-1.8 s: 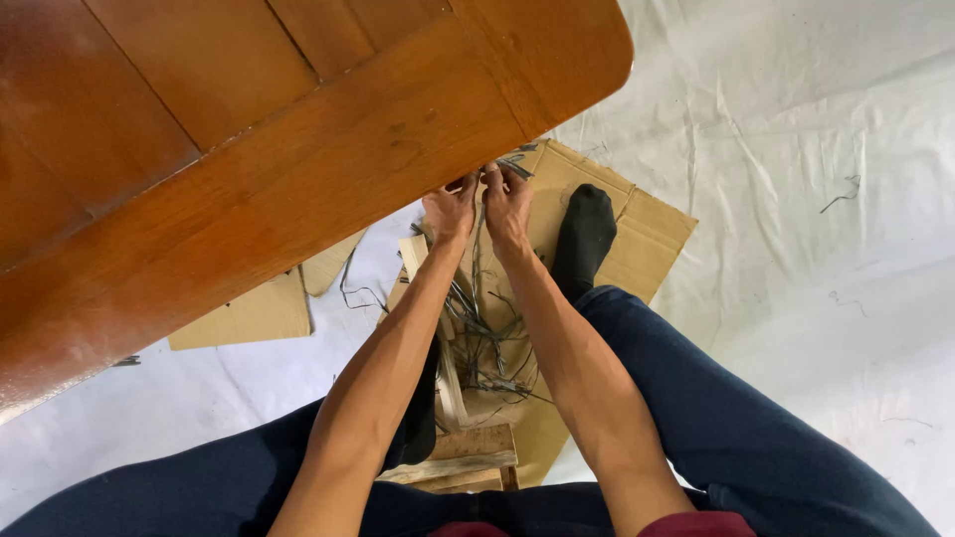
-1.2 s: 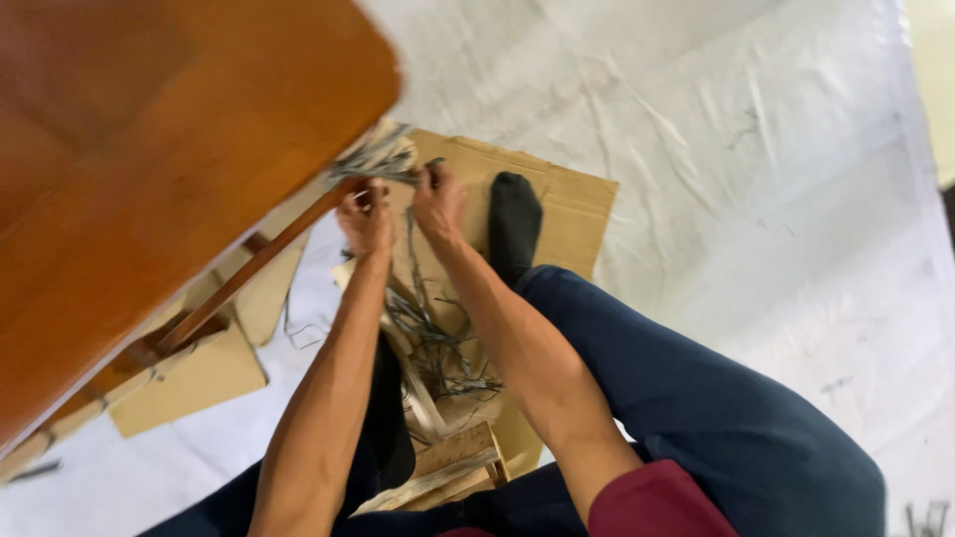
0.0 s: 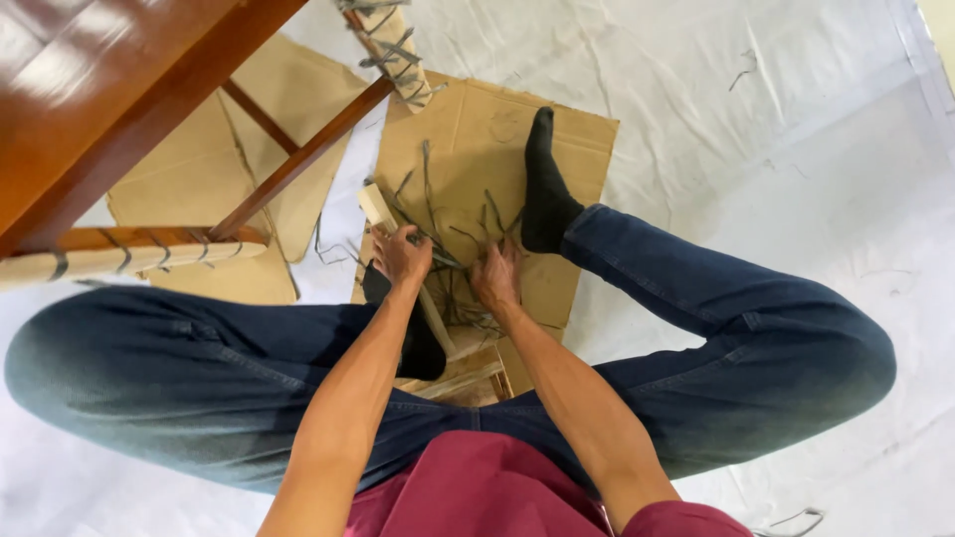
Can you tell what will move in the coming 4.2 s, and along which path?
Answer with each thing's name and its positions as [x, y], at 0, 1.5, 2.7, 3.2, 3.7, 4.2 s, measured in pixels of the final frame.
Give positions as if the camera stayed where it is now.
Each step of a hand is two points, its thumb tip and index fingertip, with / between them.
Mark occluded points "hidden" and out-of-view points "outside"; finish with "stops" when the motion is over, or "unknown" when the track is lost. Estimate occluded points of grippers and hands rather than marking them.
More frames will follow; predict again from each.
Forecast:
folded cardboard strip: [413, 277] [385, 297] [208, 259] [214, 220] [212, 211] [208, 201]
left hand: [424, 241]/[417, 234] [377, 269]/[358, 271] [203, 263]/[214, 259] [220, 253]/[240, 253] [209, 250]/[209, 253] [193, 245]/[176, 230]
right hand: [480, 260]/[490, 238] [418, 286]/[426, 268] [298, 225]/[293, 211] [284, 160]/[263, 146] [275, 149]/[266, 130] [285, 145]/[266, 138]

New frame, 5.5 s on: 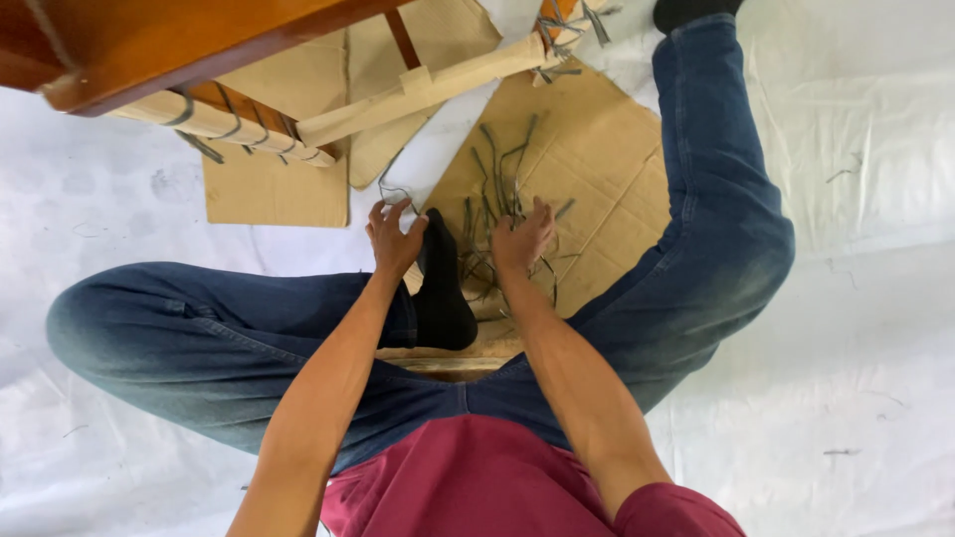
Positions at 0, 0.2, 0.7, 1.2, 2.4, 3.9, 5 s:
left hand: [424, 220]/[408, 201] [437, 213]/[420, 194] [505, 183]/[507, 169] [443, 181]/[448, 173] [445, 209]/[445, 206] [439, 201]/[446, 206] [452, 213]/[457, 213]
right hand: [506, 222]/[537, 202] [531, 234]/[575, 228] [517, 215]/[519, 212] [494, 226]/[505, 222] [480, 207]/[473, 213] [465, 223]/[464, 206] [477, 214]/[472, 213]

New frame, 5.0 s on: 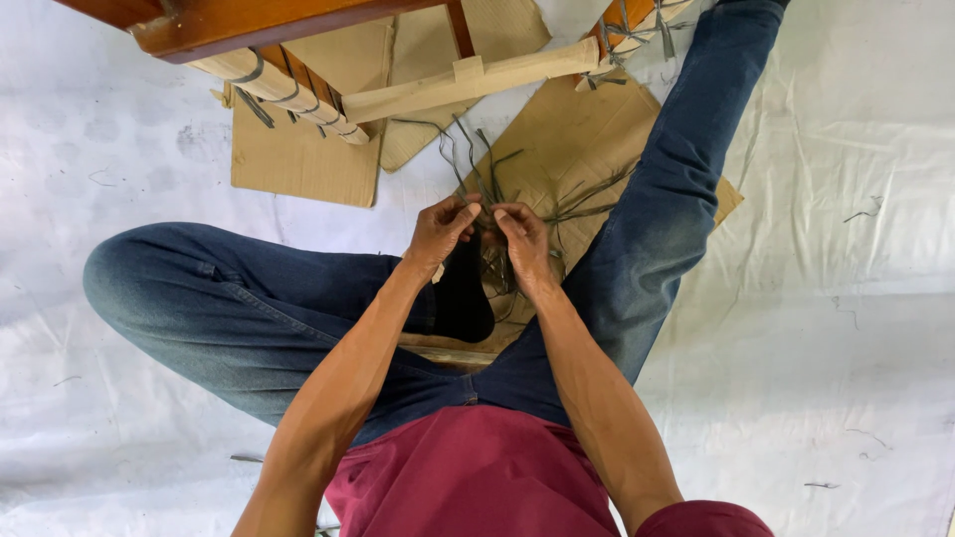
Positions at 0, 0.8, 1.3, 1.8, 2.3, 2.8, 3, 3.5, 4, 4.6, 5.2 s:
gray tie string: [486, 213] [389, 70] [454, 103] [443, 119] [448, 115] [445, 89] [455, 79] [457, 86] [455, 97] [460, 124] [447, 103]
left hand: [477, 207]/[481, 208] [417, 91]/[409, 80] [439, 100]/[438, 67] [440, 85]/[441, 59] [443, 71]/[434, 48] [432, 79]/[440, 68] [450, 76]/[446, 65] [445, 88]/[444, 80] [439, 80]/[440, 71] [435, 102]/[432, 104] [450, 107]/[449, 120]
right hand: [501, 212]/[495, 210] [540, 183]/[529, 188] [464, 111]/[455, 111] [458, 75]/[458, 95] [456, 98]/[450, 120] [465, 62]/[459, 71] [468, 49]/[463, 35] [447, 30]/[451, 7] [479, 118]/[475, 106] [466, 128]/[456, 142] [455, 160]/[448, 133]

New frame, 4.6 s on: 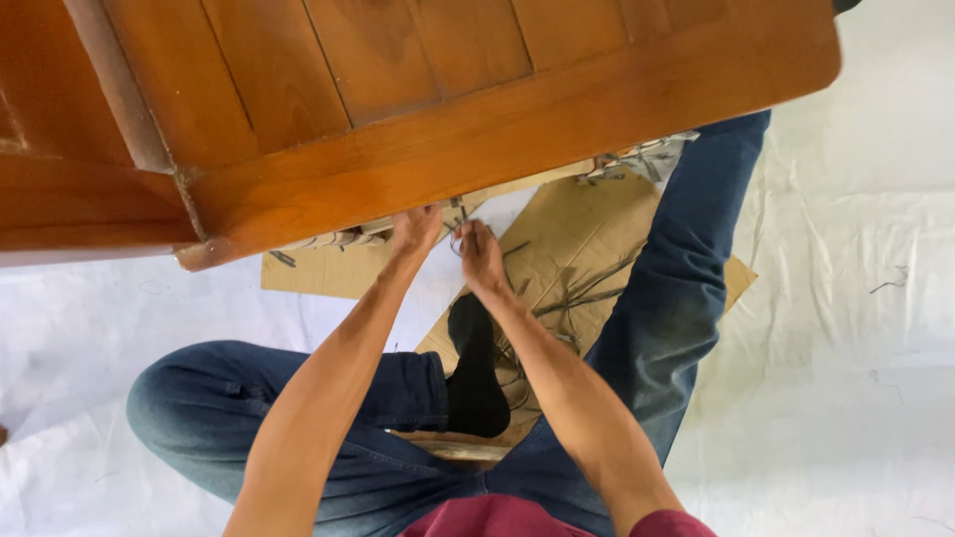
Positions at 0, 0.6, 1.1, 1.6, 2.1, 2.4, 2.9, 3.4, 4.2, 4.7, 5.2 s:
gray tie string: [460, 218] [447, 210] [440, 217] [456, 215] [452, 205] [452, 203] [457, 211] [462, 207] [468, 206] [464, 199] [468, 197]
left hand: [435, 195]/[433, 196] [449, 212]/[449, 223] [450, 217]/[451, 234] [454, 240]/[461, 246] [439, 184]/[437, 185] [440, 207]/[438, 203] [422, 211]/[427, 207] [453, 204]/[446, 197] [460, 190]/[457, 193] [448, 194]/[447, 199] [468, 206]/[466, 200]
right hand: [466, 226]/[457, 238] [457, 264]/[449, 238] [465, 217]/[445, 207] [454, 192]/[456, 190] [454, 203]/[446, 193] [462, 191]/[449, 185] [452, 195]/[444, 186] [459, 199]/[452, 179] [488, 208]/[473, 192] [473, 196]/[471, 187] [472, 188]/[474, 177]

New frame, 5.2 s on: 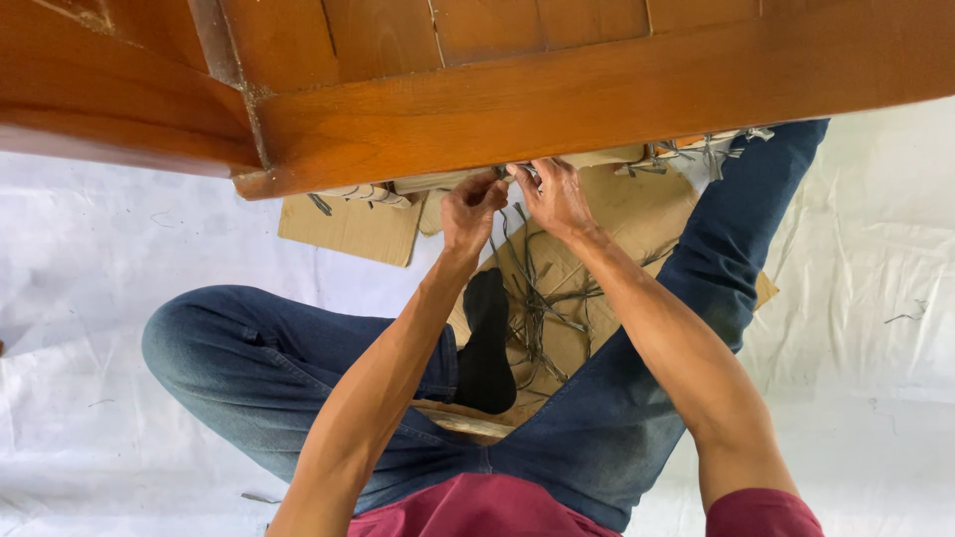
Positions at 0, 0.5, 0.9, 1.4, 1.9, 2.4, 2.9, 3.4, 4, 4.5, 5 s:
gray tie string: [503, 175] [506, 172] [498, 173] [492, 181] [490, 189] [496, 170] [495, 171] [498, 172] [503, 172] [506, 166] [506, 164]
left hand: [501, 184]/[499, 178] [491, 175]/[490, 182] [484, 179]/[478, 187] [483, 199]/[478, 208] [489, 203]/[485, 214] [483, 161]/[475, 160] [485, 164]/[485, 159] [474, 176]/[488, 153] [492, 166]/[490, 154] stops
right hand: [510, 166]/[514, 155] [506, 165]/[508, 154] [509, 153]/[511, 154] [519, 148]/[520, 137] [509, 195]/[506, 177] [499, 190]/[496, 180] [500, 188]/[496, 183] [508, 181]/[506, 171] [511, 168]/[508, 170] [507, 165]/[504, 171] [503, 170]/[494, 171]

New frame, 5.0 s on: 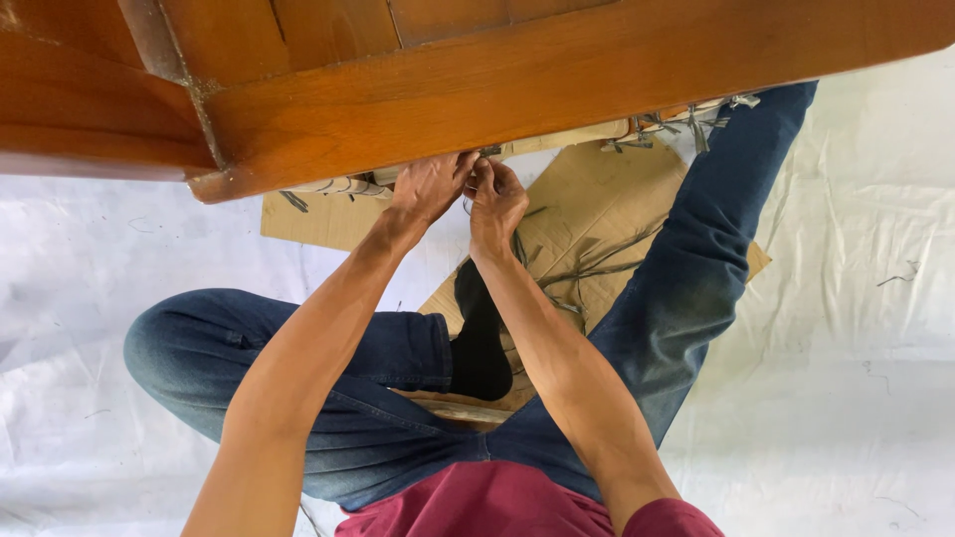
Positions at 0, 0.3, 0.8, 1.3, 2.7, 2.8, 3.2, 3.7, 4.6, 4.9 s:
gray tie string: [486, 155] [486, 154] [483, 155] [483, 154] [481, 134] stops
gray tie string: hidden hidden hidden hidden hidden hidden [523, 253] [505, 269] [476, 235] [451, 154]
left hand: [474, 154]/[469, 148] [474, 154]/[470, 149] [475, 155]/[470, 146] [471, 150]/[466, 138] [456, 245]/[451, 221] [463, 250]/[460, 229] [458, 254]/[454, 235] [510, 288]/[506, 263] [429, 121]/[425, 111] [440, 118]/[433, 99]
right hand: [484, 161]/[476, 162] [487, 158]/[484, 161] [481, 159]/[478, 160] [485, 156]/[479, 157] [562, 231]/[561, 225] [536, 238]/[534, 230] [525, 243]/[530, 233] [503, 262]/[505, 256] [474, 205]/[464, 206] [449, 155]/[439, 156]

